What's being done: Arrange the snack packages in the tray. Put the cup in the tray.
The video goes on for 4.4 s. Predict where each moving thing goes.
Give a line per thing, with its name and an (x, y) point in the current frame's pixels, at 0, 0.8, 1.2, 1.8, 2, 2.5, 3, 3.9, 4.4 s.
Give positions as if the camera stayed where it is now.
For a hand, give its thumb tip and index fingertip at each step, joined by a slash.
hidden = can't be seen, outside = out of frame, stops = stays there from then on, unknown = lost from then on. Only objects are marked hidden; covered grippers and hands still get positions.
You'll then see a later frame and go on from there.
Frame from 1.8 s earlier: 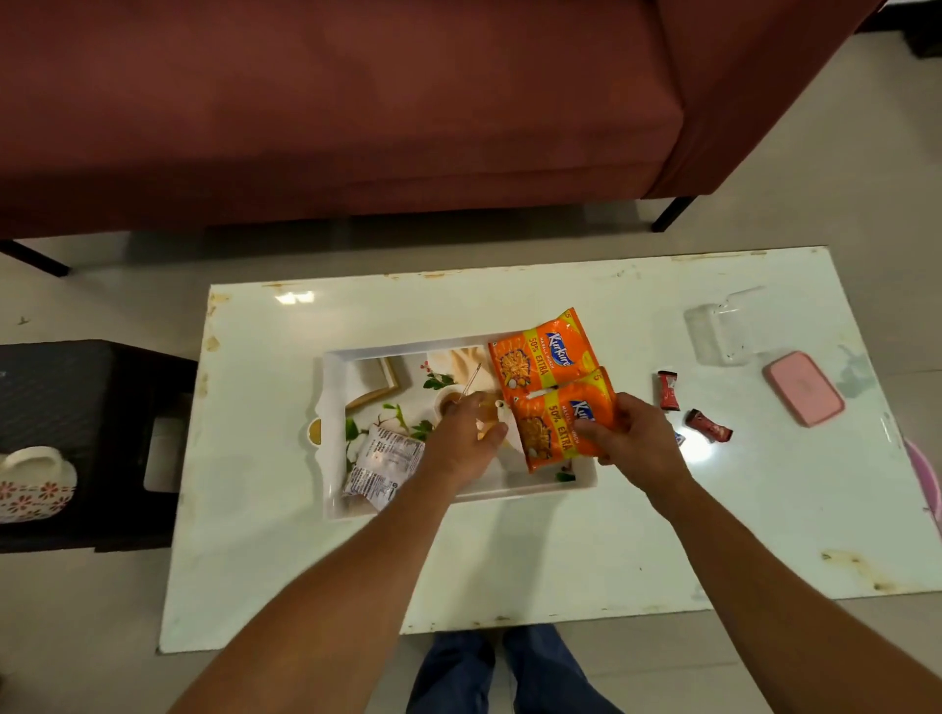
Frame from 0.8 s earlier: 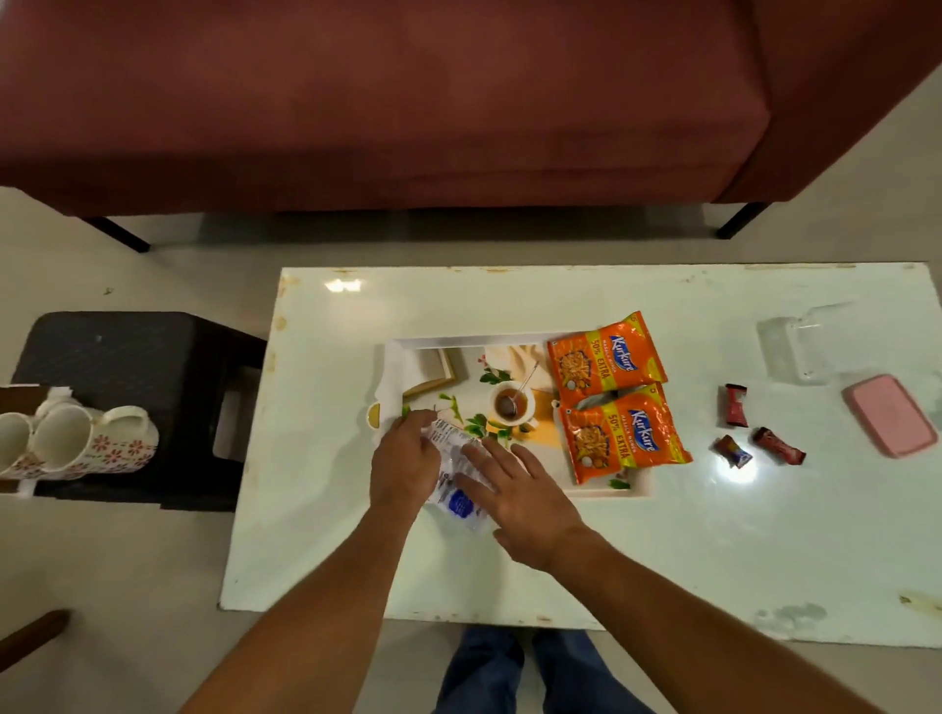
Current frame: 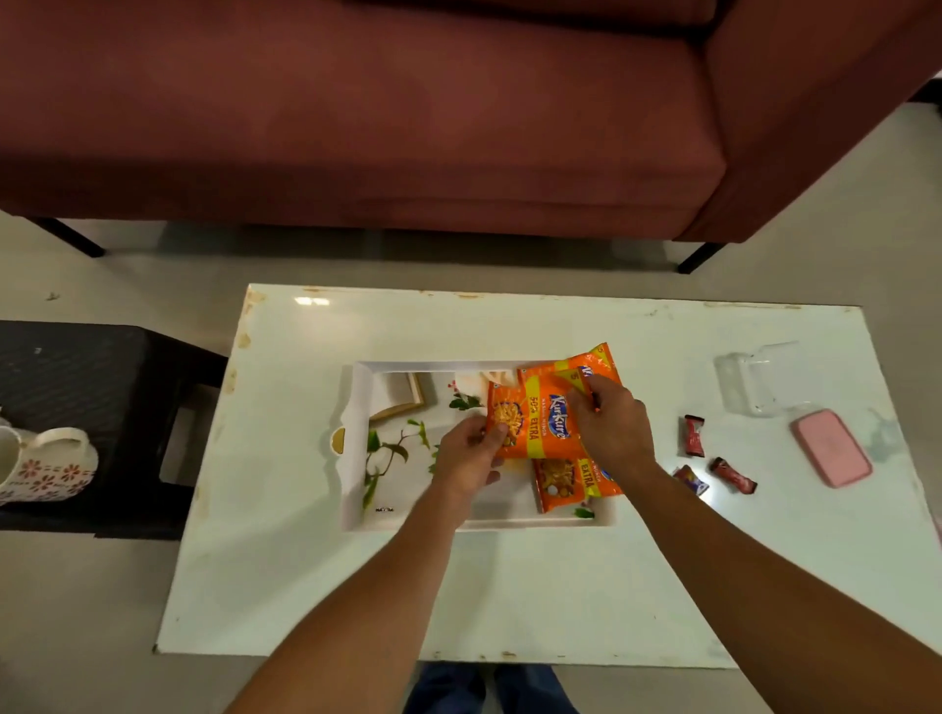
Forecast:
orange Kurkure snack packet with white back: (539, 417) (560, 433) (561, 440) hidden hidden hidden hidden (509, 437) (509, 437)
white mug with red flowers: (41, 465) (41, 465) (41, 465) (41, 465) (41, 465) (36, 459) (41, 460) (460, 364) (489, 382)
white mug with red flowers: outside outside outside outside outside outside outside (384, 450) (458, 461)
left hand: (505, 423)/(499, 421) (534, 465)/(515, 431) (507, 444)/(489, 418) outside outside outside outside (400, 486)/(414, 405) (470, 495)/(480, 420)
right hand: (572, 387)/(575, 401) (596, 397)/(597, 394) (608, 393)/(621, 384) outside outside outside outside (433, 401)/(457, 327) (474, 413)/(489, 346)

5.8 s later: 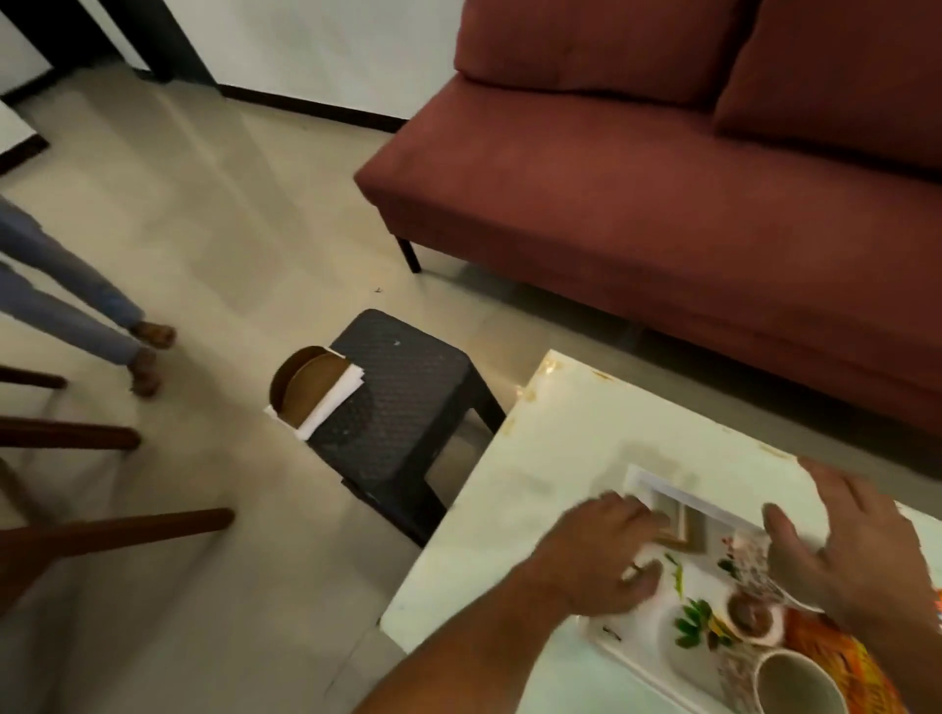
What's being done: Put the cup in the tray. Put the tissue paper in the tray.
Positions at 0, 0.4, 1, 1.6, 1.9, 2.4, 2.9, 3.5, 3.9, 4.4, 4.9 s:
brown wooden tissue holder: (308, 386) (308, 386) (321, 384) (343, 371) (465, 388) (673, 554) (662, 568) (664, 570) (657, 556) stops
left hand: (656, 563)/(660, 512) (393, 372)/(383, 348) (273, 366)/(282, 374) (305, 353)/(308, 368) (437, 358)/(433, 378) (662, 539)/(642, 561) (663, 568)/(649, 580) (649, 568)/(636, 565) (397, 392)/(400, 382) (298, 380)/(287, 377) (308, 383)/(298, 375)
right hand: (770, 511)/(804, 475) (517, 433)/(526, 415) (293, 379)/(309, 383) (321, 349)/(319, 374) (455, 356)/(450, 386) (703, 551)/(691, 582) (695, 583)/(684, 601) (687, 585)/(679, 602) (453, 427)/(456, 415) (323, 413)/(343, 401) (320, 402)/(326, 399)

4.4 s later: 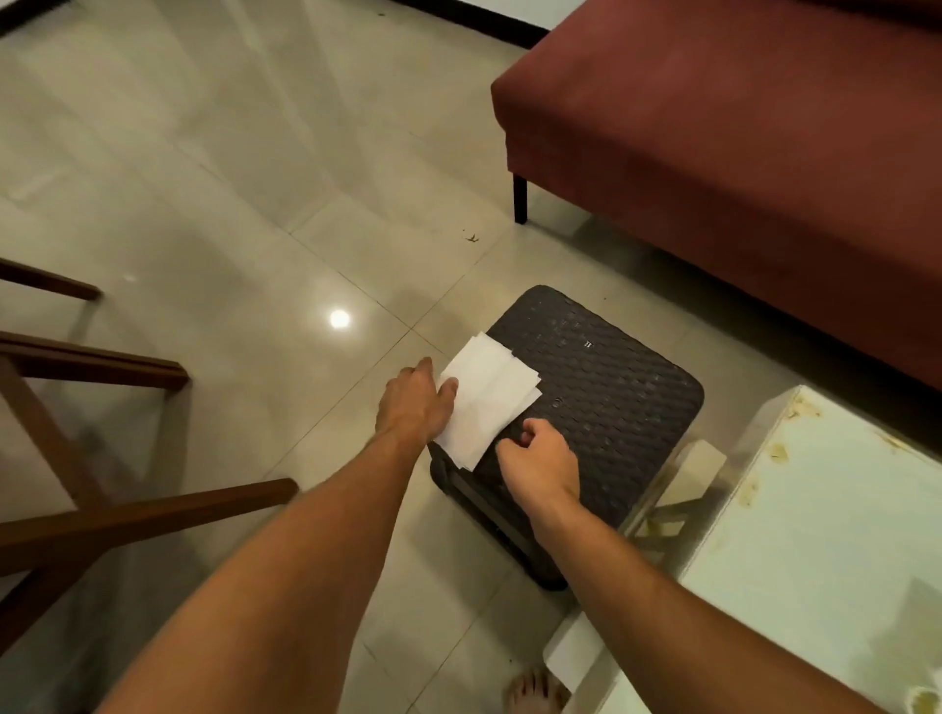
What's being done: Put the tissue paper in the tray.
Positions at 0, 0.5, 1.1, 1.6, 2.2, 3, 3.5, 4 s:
stack of white tissue paper: (486, 399) (486, 397) (531, 404) outside outside outside outside outside
left hand: (452, 377)/(427, 365) (464, 382)/(444, 366) (522, 377)/(511, 379) outside outside outside outside outside
right hand: (506, 442)/(521, 421) (496, 423)/(500, 416) (548, 389)/(561, 410) outside outside outside outside outside

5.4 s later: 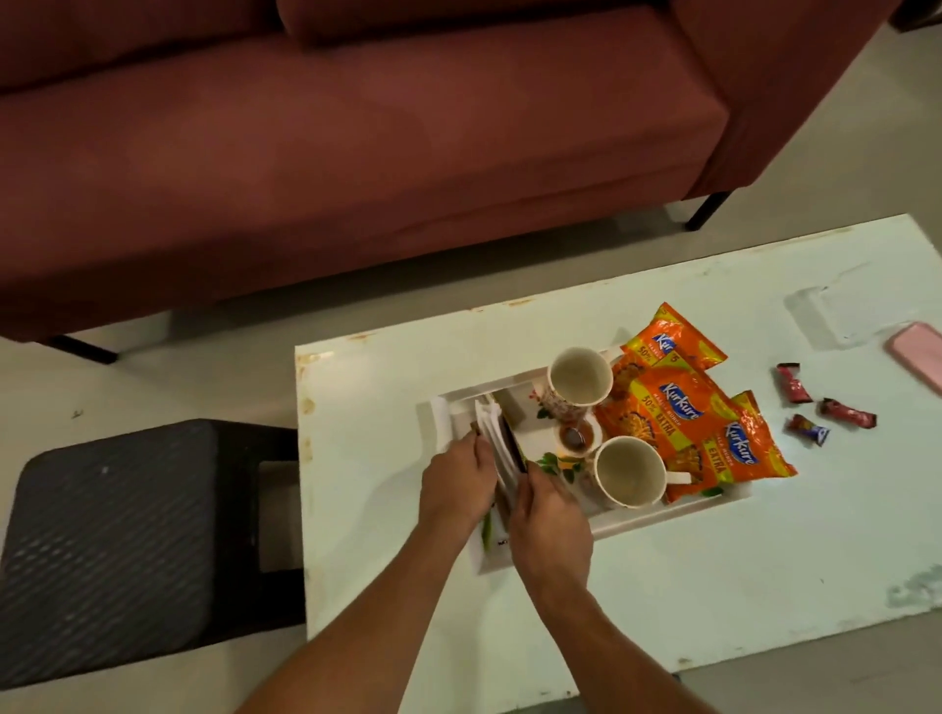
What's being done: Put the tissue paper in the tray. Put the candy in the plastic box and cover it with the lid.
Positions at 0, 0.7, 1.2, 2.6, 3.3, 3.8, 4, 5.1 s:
white mug with red flowers: (627, 473) (620, 475) (603, 479) stops
brown wooden tissue holder: (503, 459) (520, 472) stops
stack of white tissue paper: (496, 449) (516, 472) stops
clear plastic box: (840, 309) (840, 309) (840, 309) (840, 309) (807, 357) (863, 500) stops
red wrapped candy: (848, 414) (848, 414) (848, 414) (848, 414) (848, 414) (849, 414) (839, 413) (910, 512)
blue and brown wrapped candy: (807, 430) (807, 430) (807, 430) (807, 430) (807, 430) (807, 430) (807, 430) (889, 489)
left hand: (479, 435)/(488, 456) (617, 394)/(575, 313) (596, 402)/(571, 343) (835, 344)/(805, 322) (845, 327)/(789, 330) (859, 466)/(822, 455) (856, 439)/(801, 436) (923, 477)/(876, 458)
right hand: (527, 478)/(523, 478) (601, 524)/(650, 453) (587, 518)/(630, 456) (893, 312)/(926, 297) (924, 382)/(932, 360) (873, 427)/(872, 403) (845, 420)/(846, 400) (915, 421)/(904, 409)

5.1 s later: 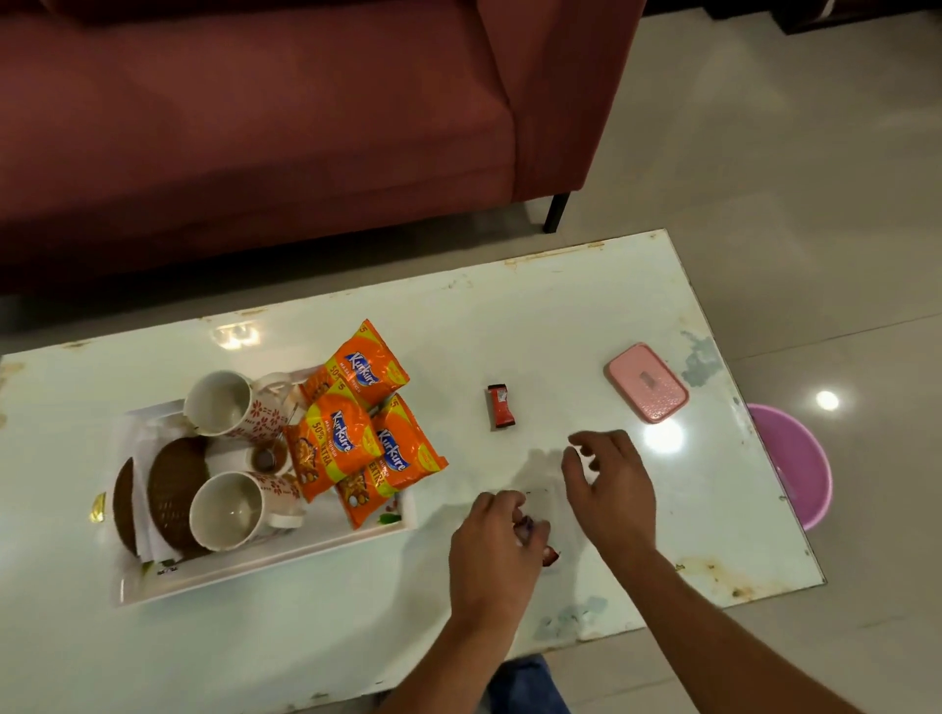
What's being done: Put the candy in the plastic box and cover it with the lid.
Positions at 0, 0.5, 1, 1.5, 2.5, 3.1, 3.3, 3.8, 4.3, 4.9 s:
clear plastic box: (542, 530) (542, 530) (537, 524) (521, 413) (502, 402) (498, 409) (501, 409) (505, 409) (461, 424) (466, 429)
pink plastic lid: (646, 381) (646, 381) (646, 381) (646, 381) (544, 382) (504, 391) (507, 390) (509, 392) (456, 413) (459, 420)
red wrapped candy: (500, 405) (501, 405) (537, 531) (525, 424) (509, 413) hidden hidden hidden hidden hidden
red wrapped candy: (545, 552) (545, 552) (545, 552) (522, 439) (512, 425) hidden hidden hidden hidden hidden
blue and brown wrapped candy: (523, 524) (540, 504) (540, 504) (527, 400) hidden hidden hidden hidden hidden hidden
left hand: (550, 512)/(525, 490) (494, 506)/(494, 511) (519, 512)/(503, 493) (499, 411)/(489, 406) (474, 393)/(482, 402) (479, 385)/(475, 387) (482, 386)/(479, 391) (483, 388)/(468, 400) (421, 426)/(410, 408) (429, 409)/(422, 393)
right hand: (570, 452)/(570, 439) (498, 407)/(514, 415) (556, 555)/(582, 526) (549, 432)/(552, 421) (517, 404)/(564, 381) (490, 430)/(536, 396) (487, 421)/(537, 399) (489, 412)/(538, 389) (491, 422)/(483, 406) (485, 423)/(501, 385)

